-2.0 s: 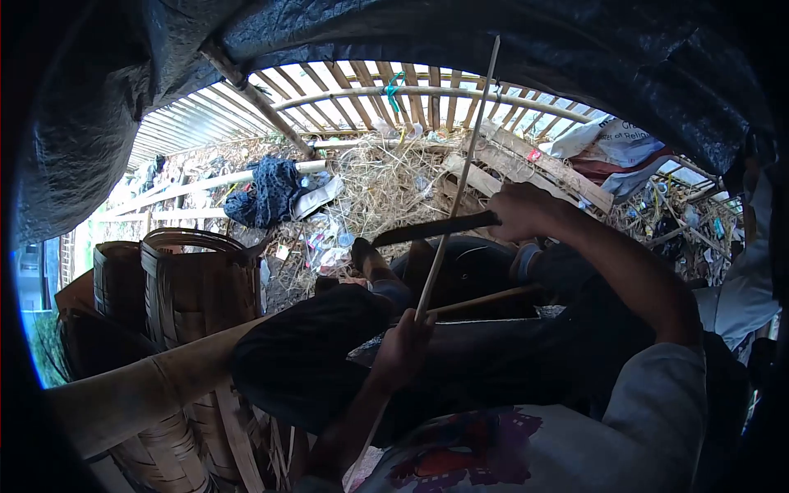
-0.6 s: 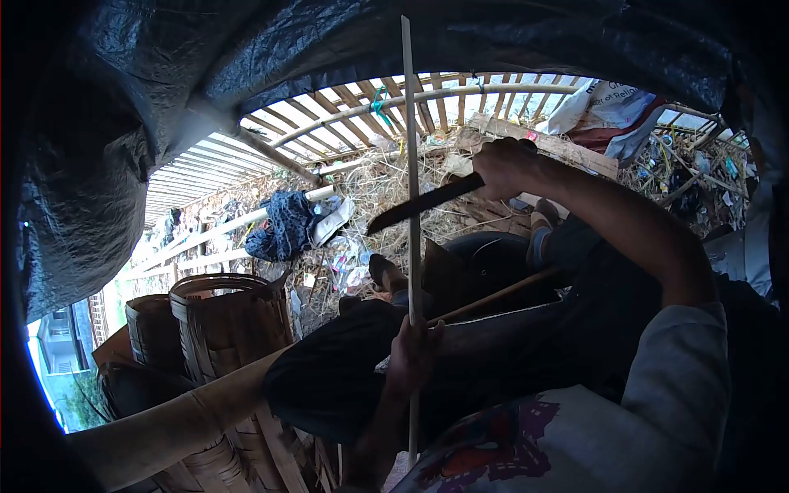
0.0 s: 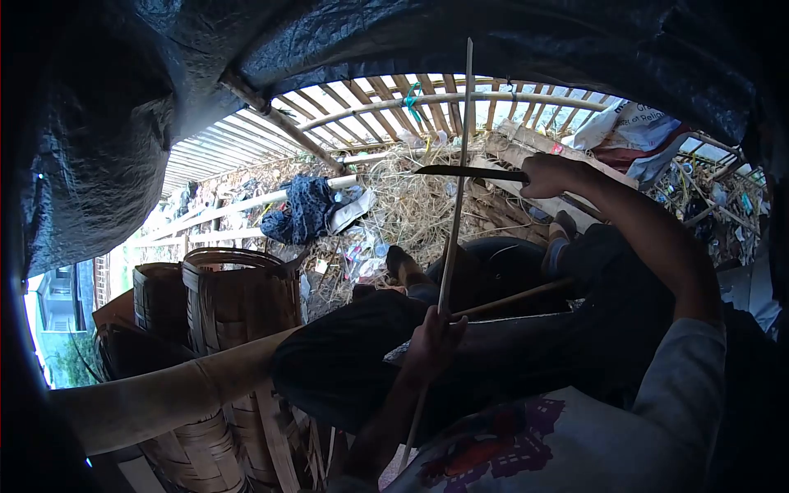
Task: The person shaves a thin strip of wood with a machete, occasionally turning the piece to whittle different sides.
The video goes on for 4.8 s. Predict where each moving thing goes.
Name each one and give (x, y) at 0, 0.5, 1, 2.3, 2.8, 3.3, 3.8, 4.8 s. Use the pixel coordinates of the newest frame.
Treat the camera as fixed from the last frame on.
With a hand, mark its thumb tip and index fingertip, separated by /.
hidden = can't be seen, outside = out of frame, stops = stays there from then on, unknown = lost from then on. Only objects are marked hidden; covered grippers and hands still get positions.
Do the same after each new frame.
dark-bladed machete: (478, 173) (468, 188) (463, 230) (497, 146) (465, 185) (470, 191) stops
thin bamboo strip: (449, 269) (440, 256) (439, 255) (455, 274) (440, 259) (446, 253) (448, 251) (448, 261)
right hand: (527, 189)/(535, 179) (517, 203)/(524, 191) (506, 221)/(509, 205) (538, 171)/(547, 160) (513, 200)/(518, 192) (516, 205)/(522, 195) (515, 214)/(518, 208) (520, 214)/(515, 209)

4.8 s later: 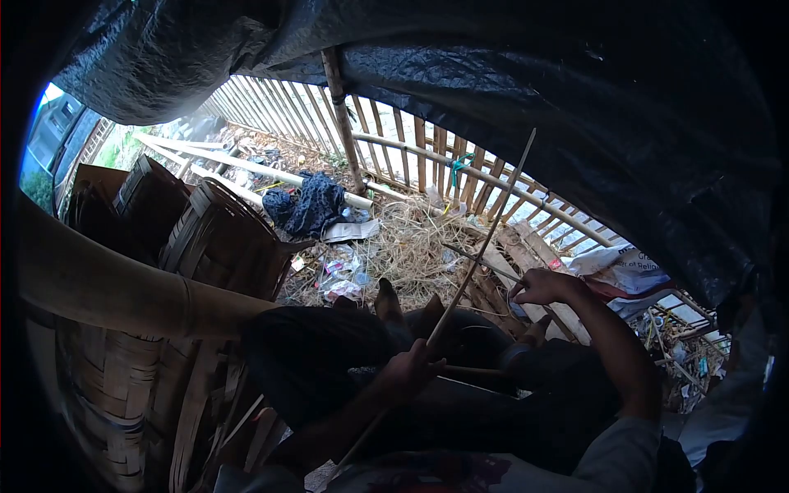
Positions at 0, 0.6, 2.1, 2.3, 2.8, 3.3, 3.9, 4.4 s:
dark-bladed machete: (488, 265) (453, 319) (551, 212) (529, 250) (487, 271) (499, 277) (515, 270) (567, 216)
thin bamboo strip: (449, 311) (448, 309) (456, 321) (459, 318) (444, 308) (449, 317) (451, 330) (455, 332)
left hand: (442, 365)/(429, 352) (436, 361)/(430, 346) (442, 378)/(432, 359) (444, 374)/(438, 358) (440, 366)/(429, 353) (443, 366)/(433, 354) (444, 373)/(429, 360) (439, 382)/(428, 365)
right hand: (518, 299)/(513, 294) (497, 323)/(499, 311) (565, 246)/(573, 247) (552, 264)/(556, 267) (519, 296)/(514, 292) (530, 294)/(525, 289) (535, 281)/(539, 274) (581, 244)/(589, 245)

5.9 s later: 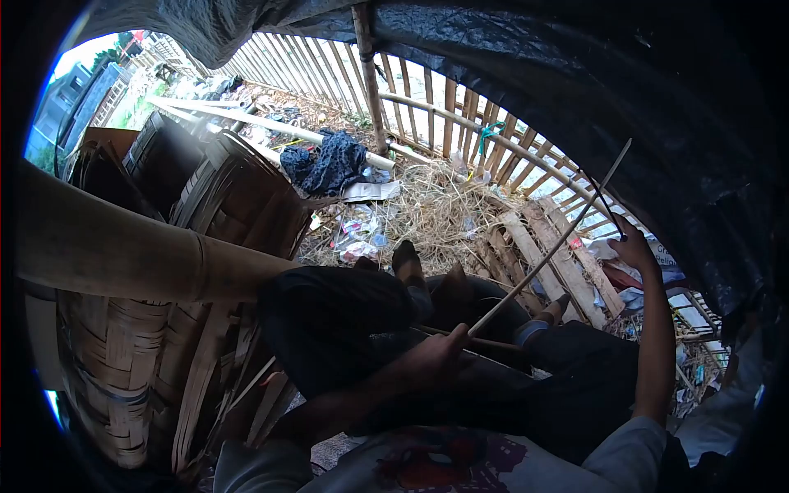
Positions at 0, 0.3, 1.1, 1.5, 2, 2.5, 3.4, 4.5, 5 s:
dark-bladed machete: (608, 208) (615, 208) (604, 203) (587, 200) (596, 203) (468, 303) (565, 208) (506, 254) (539, 219)
thin bamboo strip: (491, 313) (491, 312) (482, 298) (479, 299) (482, 304) (470, 278) (466, 302) (465, 291) (460, 294)
left hand: (473, 359)/(464, 337) (473, 357)/(463, 334) (471, 341)/(458, 325) (470, 341)/(457, 324) (472, 344)/(460, 326) (469, 329)/(461, 310) (461, 351)/(460, 331) (463, 341)/(459, 324) (452, 342)/(443, 323)
right hand: (616, 237)/(620, 210) (615, 242)/(623, 212) (604, 241)/(613, 245) (591, 240)/(600, 247) (601, 236)/(609, 237) (510, 313)/(519, 293) (583, 241)/(591, 234) (539, 277)/(545, 263) (565, 249)/(572, 244)

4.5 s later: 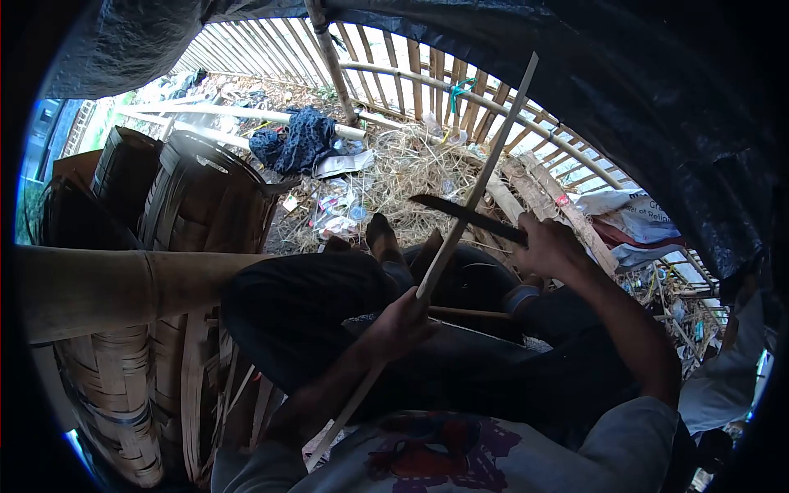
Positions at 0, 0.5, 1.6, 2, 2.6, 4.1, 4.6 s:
dark-bladed machete: (481, 222) (516, 180) (597, 153) (636, 160) (671, 177) (474, 240) (482, 231)
thin bamboo strip: (436, 267) (431, 271) (476, 256) (489, 260) (494, 209) (485, 196) (483, 196)
left hand: (439, 322)/(432, 303) (427, 323)/(415, 304) (425, 348)/(421, 321) (428, 348)/(424, 328) (425, 301)/(433, 315) (442, 252)/(441, 283) (443, 255)/(442, 281)
right hand: (518, 245)/(525, 228) (547, 212)/(555, 205) (608, 186)/(614, 180) (634, 181)/(646, 172) (652, 198)/(659, 195) (522, 256)/(535, 231) (531, 248)/(541, 222)

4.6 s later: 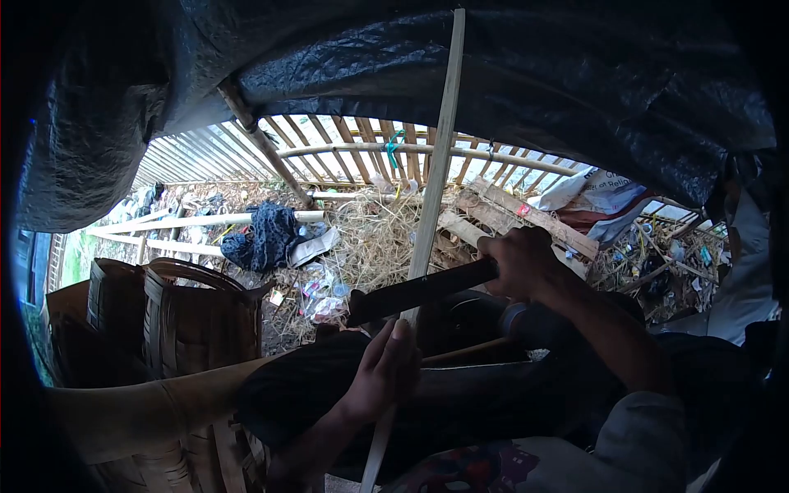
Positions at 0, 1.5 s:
dark-bladed machete: (439, 283) (444, 265)
right hand: (489, 282)/(491, 255) (492, 265)/(486, 247)

